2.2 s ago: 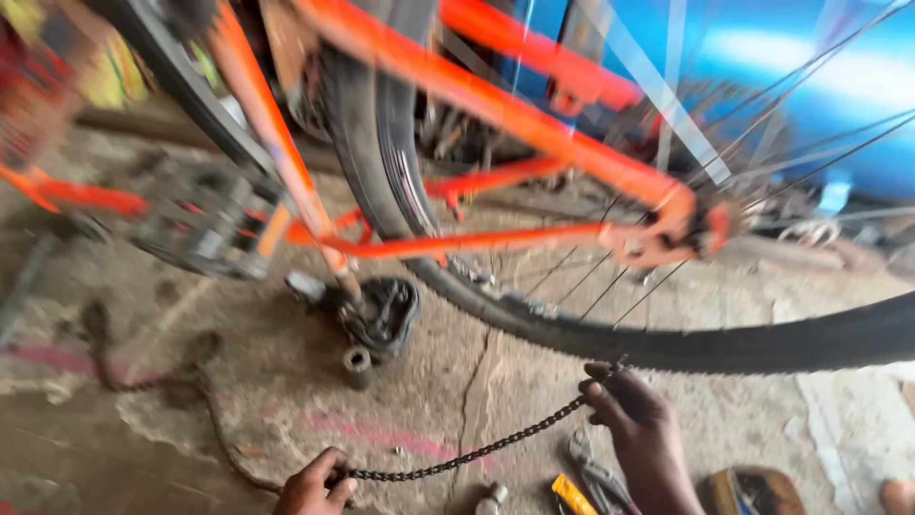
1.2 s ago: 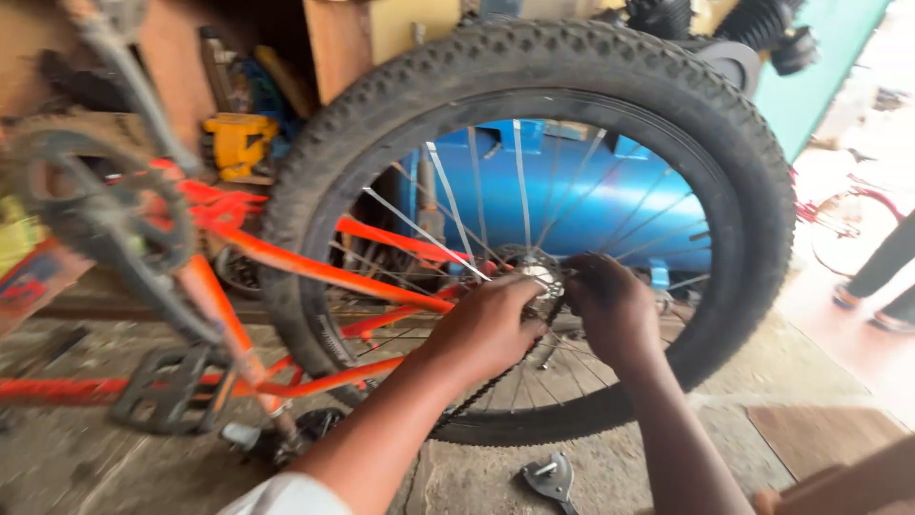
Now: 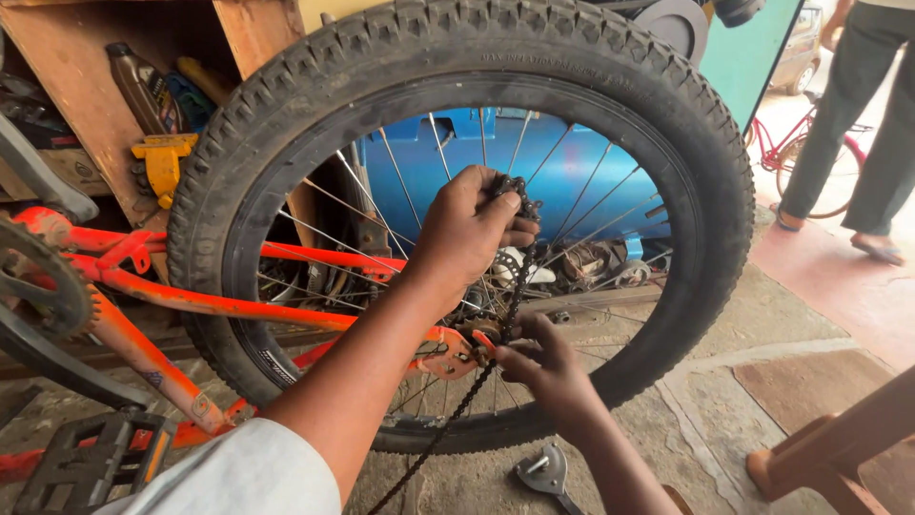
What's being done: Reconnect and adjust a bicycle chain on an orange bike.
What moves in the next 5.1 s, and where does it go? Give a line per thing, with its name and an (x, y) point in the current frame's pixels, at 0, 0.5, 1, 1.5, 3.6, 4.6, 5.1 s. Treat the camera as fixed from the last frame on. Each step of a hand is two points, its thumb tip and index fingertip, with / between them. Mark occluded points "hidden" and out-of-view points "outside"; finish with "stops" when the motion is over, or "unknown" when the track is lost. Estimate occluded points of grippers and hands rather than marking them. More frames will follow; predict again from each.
dark metal bicycle chain: (503, 336) (487, 323) (411, 291) (322, 286) (200, 262) (219, 270) (287, 274)
bicycle crank with chainring and pedals: (31, 293) (31, 293) (31, 293) (31, 293) (31, 293) (31, 293) outside
left hand: (513, 193)/(516, 191) (375, 254)/(376, 250) (218, 205)/(217, 197) (45, 134)/(61, 144) outside outside outside
right hand: (501, 349)/(505, 324) (523, 338)/(515, 332) (504, 342)/(507, 328) (508, 343)/(516, 322) unknown

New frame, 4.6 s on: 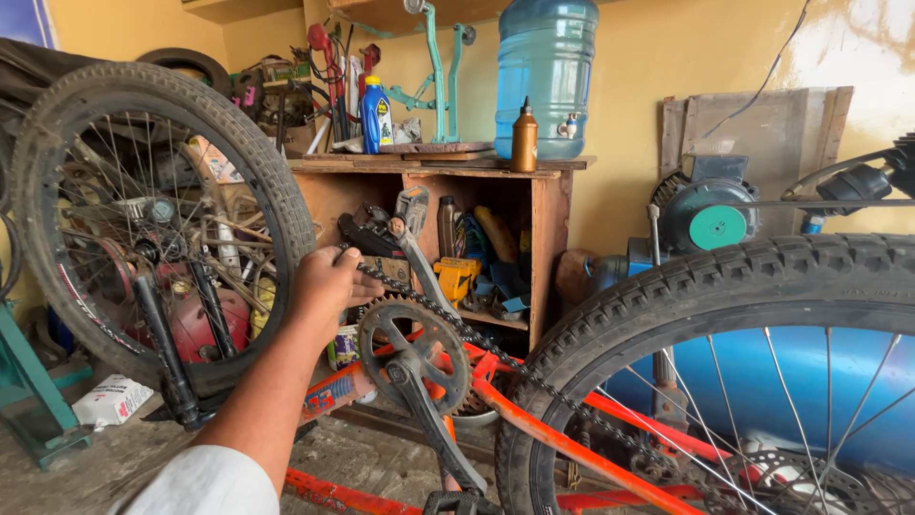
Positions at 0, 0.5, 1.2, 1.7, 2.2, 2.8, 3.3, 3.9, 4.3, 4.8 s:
dark metal bicycle chain: (550, 389) (571, 399) (638, 445) (657, 472) outside outside outside outside outside outside
left hand: (353, 251)/(361, 256) (338, 346)/(344, 347) (400, 409)/(410, 409) (405, 420)/(405, 416) outside outside outside outside outside outside

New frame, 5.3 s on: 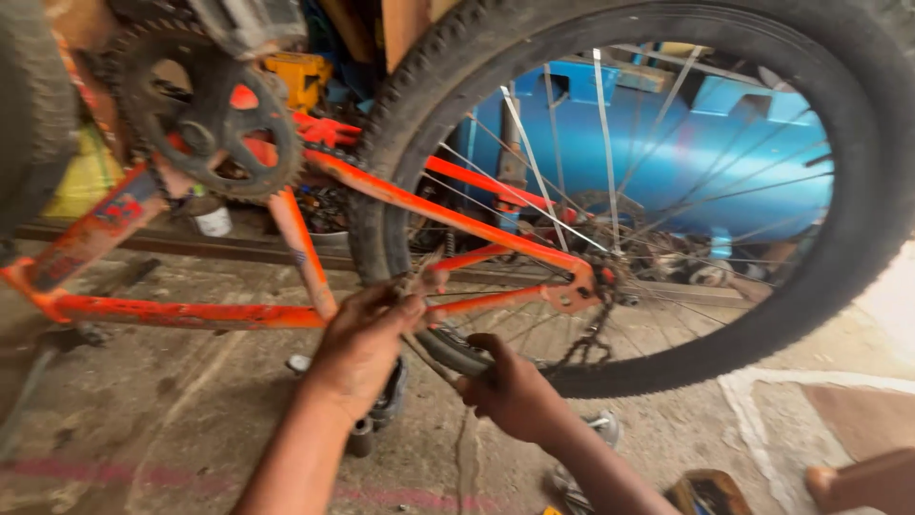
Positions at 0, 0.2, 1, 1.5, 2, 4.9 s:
dark metal bicycle chain: (579, 351) (565, 359) (574, 353) (665, 296) (644, 315) hidden
left hand: (412, 298)/(427, 287) (394, 284)/(416, 284) (451, 335)/(452, 327) (439, 216)/(421, 208) (654, 319)/(652, 319) unknown
right hand: (461, 381)/(471, 346) (450, 408)/(449, 361) (594, 369)/(597, 357) (712, 361)/(690, 339) (692, 350)/(701, 353) unknown

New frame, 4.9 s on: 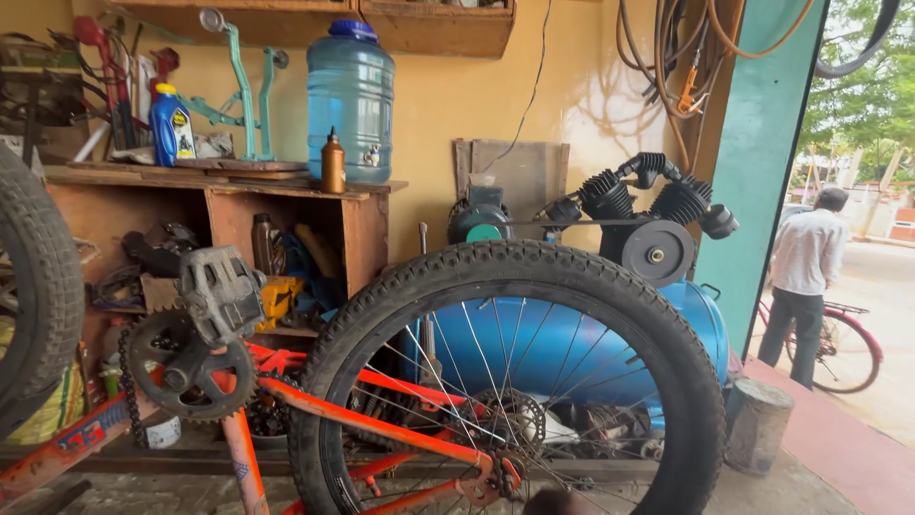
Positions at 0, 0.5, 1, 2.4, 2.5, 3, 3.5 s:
dark metal bicycle chain: hidden (519, 474) (528, 446) (532, 449) (534, 448) (529, 468) (511, 458)

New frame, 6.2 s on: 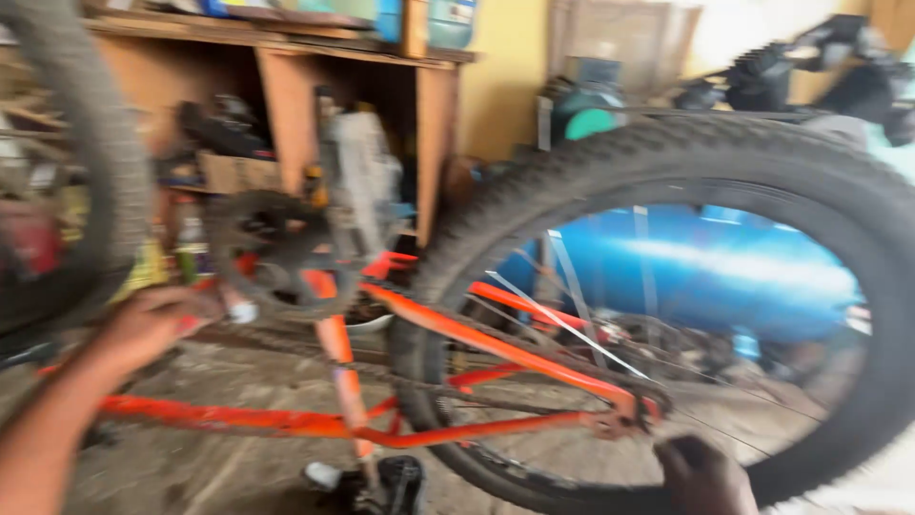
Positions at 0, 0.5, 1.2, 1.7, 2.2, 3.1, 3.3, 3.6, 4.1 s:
dark metal bicycle chain: (550, 343) (485, 389) (267, 319) (265, 325) (253, 321) (262, 316) (268, 294) (273, 310) (302, 374)
left hand: (201, 319)/(211, 317) (234, 256)/(208, 228) (202, 227)/(215, 231) (204, 217)/(215, 227) (197, 223)/(212, 231) (141, 180)/(154, 173) (129, 152)/(140, 144) (135, 173)/(143, 164) (176, 239)/(180, 225)
right hand: (684, 441)/(688, 441) (591, 348)/(588, 331) (361, 284)/(353, 274) (354, 287)/(338, 262) (349, 240)/(341, 214) (351, 193)/(341, 190) (353, 190)/(347, 188) (351, 199)/(344, 198) (377, 295)/(376, 260)

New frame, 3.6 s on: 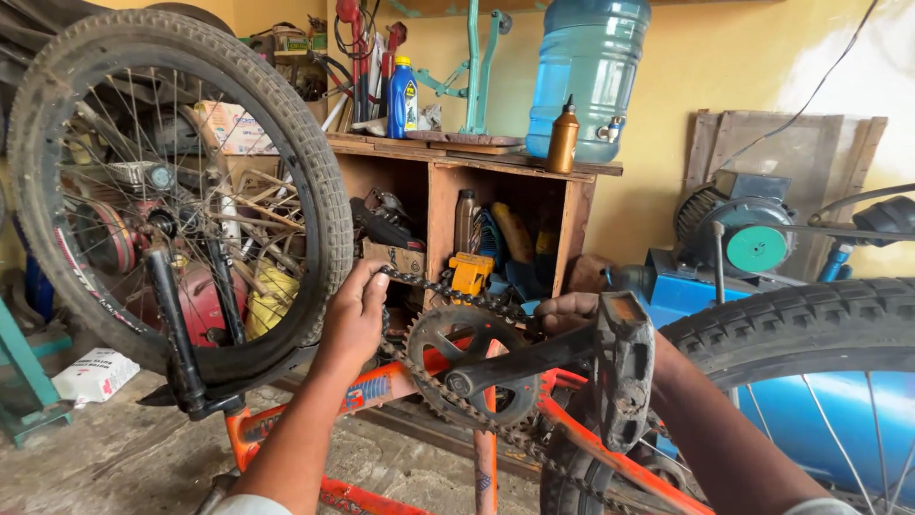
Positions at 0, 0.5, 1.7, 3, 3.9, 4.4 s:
dark metal bicycle chain: (472, 412) (483, 480) (435, 468) outside outside (644, 441)
bicycle crank with chainring and pedals: (472, 368) (472, 368) (472, 368) (469, 365) (454, 355) (454, 343)
left hand: (383, 277)/(386, 268) (387, 328)/(388, 315) (383, 354)/(386, 343) (410, 381)/(415, 386) (417, 396)/(423, 400) (479, 422)/(493, 436)
right hand: (555, 317)/(542, 312) (568, 413)/(566, 376) (595, 400)/(630, 269) outside outside outside

